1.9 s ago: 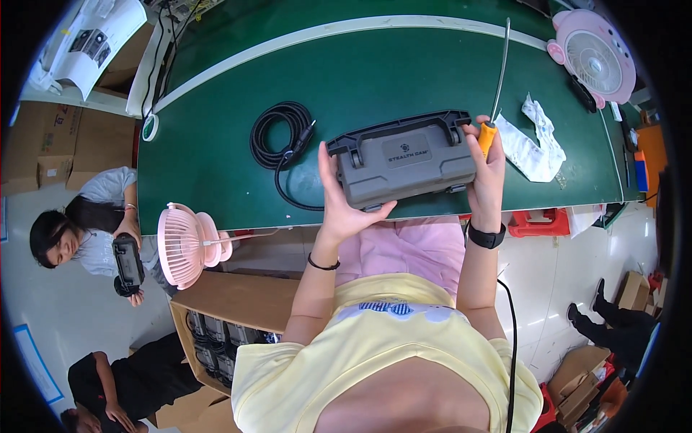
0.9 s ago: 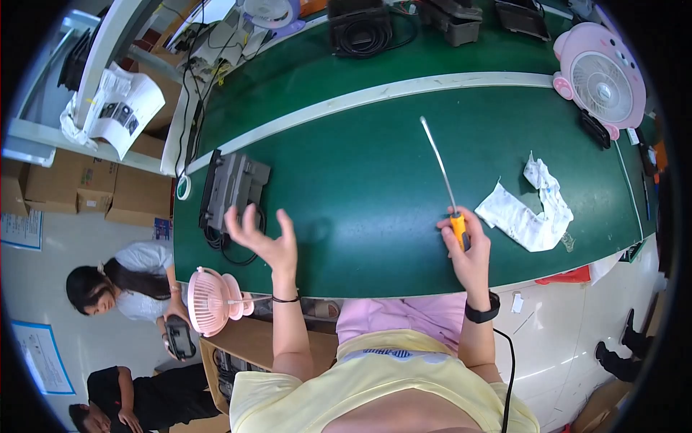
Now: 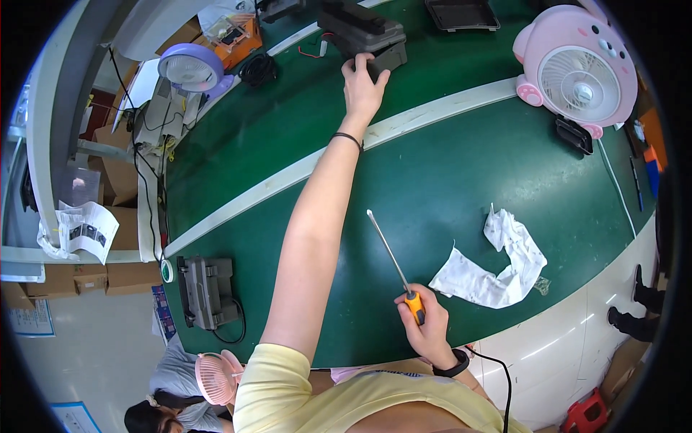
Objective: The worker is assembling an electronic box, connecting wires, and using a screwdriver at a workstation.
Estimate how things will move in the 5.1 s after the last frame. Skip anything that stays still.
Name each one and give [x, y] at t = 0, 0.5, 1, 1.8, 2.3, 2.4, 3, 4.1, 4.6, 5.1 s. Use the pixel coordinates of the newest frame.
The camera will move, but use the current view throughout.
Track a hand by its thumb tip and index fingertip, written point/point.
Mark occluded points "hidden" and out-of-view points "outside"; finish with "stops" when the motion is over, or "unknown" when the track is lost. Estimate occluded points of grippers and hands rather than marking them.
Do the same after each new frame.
gray plastic battery box: [364, 35] [314, 123] [280, 312] [312, 379] [311, 369] [325, 345] [325, 345] [326, 345] [321, 366] [330, 356]
orange-handled screwdriver: [409, 292] [410, 285] [418, 277] [432, 299] [421, 297] [420, 295] [418, 297] [418, 295] [400, 254] [427, 260]
coiled black cable: hidden hidden hidden hidden [351, 348] [334, 348] [257, 331] stops
red wire with white connector: [311, 52] hidden hidden hidden [269, 360] [269, 360] [269, 360] [353, 329] [348, 324] [334, 338]
left hand: [385, 71]/[367, 57] [315, 157]/[300, 153] [306, 325]/[289, 316] [311, 335]/[289, 330] [361, 355]/[346, 331] [344, 353]/[324, 338] [307, 337]/[303, 343] [352, 343]/[344, 326] [351, 348]/[367, 337] [345, 377]/[335, 360]
right hand: [401, 305]/[407, 287] [402, 299]/[408, 281] [407, 291]/[410, 271] [408, 315]/[422, 287] [396, 315]/[410, 291] [398, 316]/[409, 291] [398, 320]/[407, 291] [396, 317]/[406, 288] [385, 276]/[394, 247] [393, 286]/[408, 249]

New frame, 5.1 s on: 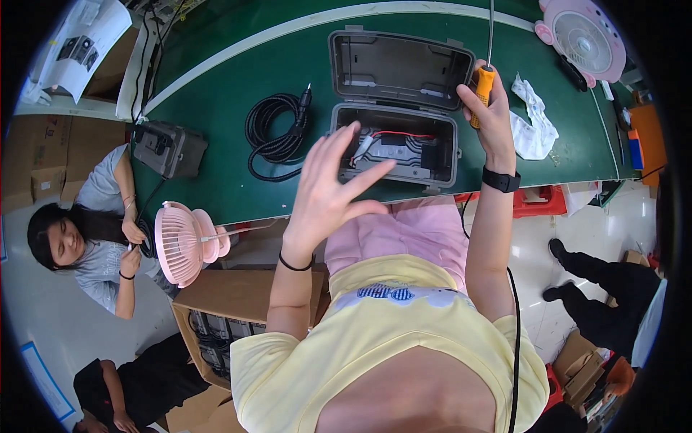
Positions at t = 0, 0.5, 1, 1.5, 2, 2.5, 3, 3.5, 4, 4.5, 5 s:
gray plastic battery box: [397, 135] [389, 139] [389, 141] [388, 142] [376, 119] [375, 110] [374, 105] [374, 105] [370, 98] [371, 95] [369, 91]
orange-handled screwdriver: [488, 68] [472, 66] [473, 64] [476, 70] [467, 73] [456, 62] [458, 63] [462, 106] [436, 98] [440, 87] [424, 68]
left hand: [380, 208]/[386, 161] [365, 187]/[362, 148] [364, 184]/[356, 164] [364, 186]/[355, 165] [367, 150]/[315, 137] [355, 135]/[324, 124] [358, 127]/[327, 115] [359, 127]/[328, 116] [353, 114]/[323, 96] [353, 117]/[324, 96] [350, 104]/[325, 85]
right hand: [456, 87]/[467, 65] [444, 85]/[453, 63] [444, 84]/[453, 63] [449, 93]/[458, 69] [428, 92]/[452, 70] [421, 80]/[449, 59] [428, 76]/[455, 61] [434, 117]/[446, 102] [420, 106]/[435, 91] [422, 91]/[442, 75] [414, 80]/[428, 61]

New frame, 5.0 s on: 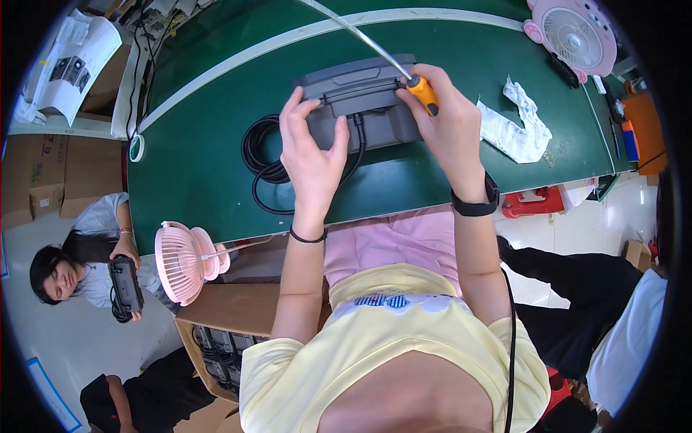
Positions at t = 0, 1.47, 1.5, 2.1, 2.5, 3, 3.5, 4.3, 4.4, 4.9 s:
gray plastic battery box: [358, 106] [355, 93] [356, 94] [350, 95] [351, 95] [342, 94] [342, 94] [365, 147] [365, 151] [377, 168]
orange-handled screwdriver: [412, 80] [443, 157] [439, 159] [420, 167] [427, 169] [417, 177] [412, 173] [473, 133] [463, 128] [446, 124]
left hand: [340, 119]/[315, 102] [331, 71]/[315, 52] [325, 75]/[308, 56] [328, 97]/[299, 80] [331, 104]/[312, 91] [326, 103]/[306, 93] [326, 104]/[307, 93] [363, 191]/[330, 198] [366, 193]/[296, 184] [370, 213]/[320, 168]
right hand: [403, 93]/[415, 73] [444, 168]/[449, 146] [443, 171]/[444, 151] [427, 178]/[424, 158] [430, 181]/[428, 159] [423, 188]/[419, 168] [416, 187]/[414, 165] [464, 140]/[462, 127] [457, 134]/[453, 122] [439, 132]/[437, 118]

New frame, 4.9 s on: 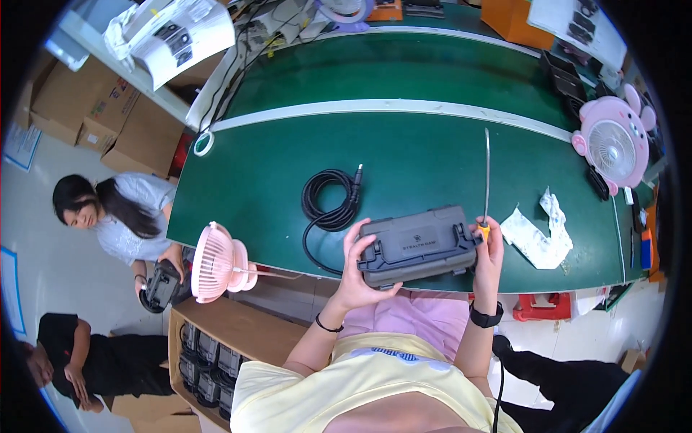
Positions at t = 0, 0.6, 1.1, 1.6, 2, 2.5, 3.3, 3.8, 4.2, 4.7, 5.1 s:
gray plastic battery box: [417, 247] [394, 223] [416, 230] [409, 235] [390, 228] [382, 224] stops
orange-handled screwdriver: [484, 223] [482, 220] [477, 225] [478, 225] [450, 232] [460, 232] [445, 233] [433, 243] [452, 227] [441, 241] [438, 244]
coiled black cable: [330, 200] [330, 200] [330, 200] [320, 195] [362, 197] [378, 210] [379, 210] [378, 212] [375, 212] [375, 208] [375, 206]
left hand: [399, 283]/[373, 233] [374, 265]/[346, 212] [340, 252]/[353, 202] [343, 199]/[324, 181] [371, 252]/[371, 218] [404, 252]/[406, 234] [400, 254]/[406, 236] [392, 254]/[405, 234] [397, 256]/[409, 238] [393, 250]/[405, 233] [392, 245]/[406, 229]
right hand: [477, 229]/[478, 216] [476, 226]/[477, 214] [474, 231]/[472, 216] [470, 239]/[473, 216] [425, 253]/[447, 221] [426, 256]/[449, 222] [416, 249]/[443, 222] [413, 258]/[431, 234] [415, 253]/[440, 220] [417, 250]/[439, 229] [410, 248]/[434, 232]

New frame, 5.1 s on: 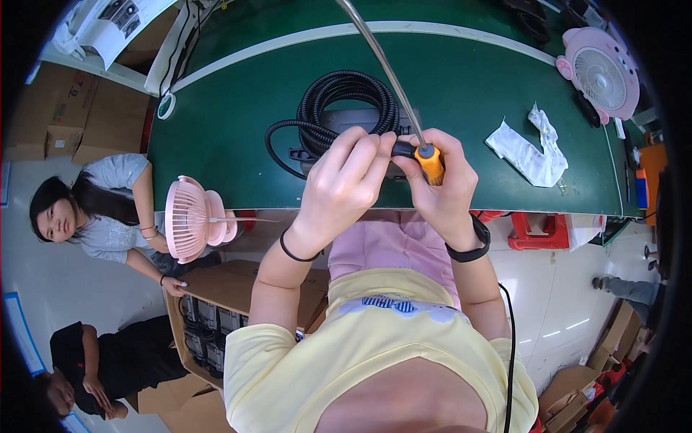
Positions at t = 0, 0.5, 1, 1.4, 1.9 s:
orange-handled screwdriver: [425, 149] [431, 128] [436, 137] [427, 142] [421, 154]
right hand: [393, 158]/[418, 134] [401, 145]/[421, 128] [405, 150]/[421, 131] [401, 154]/[417, 132] [403, 158]/[410, 145]

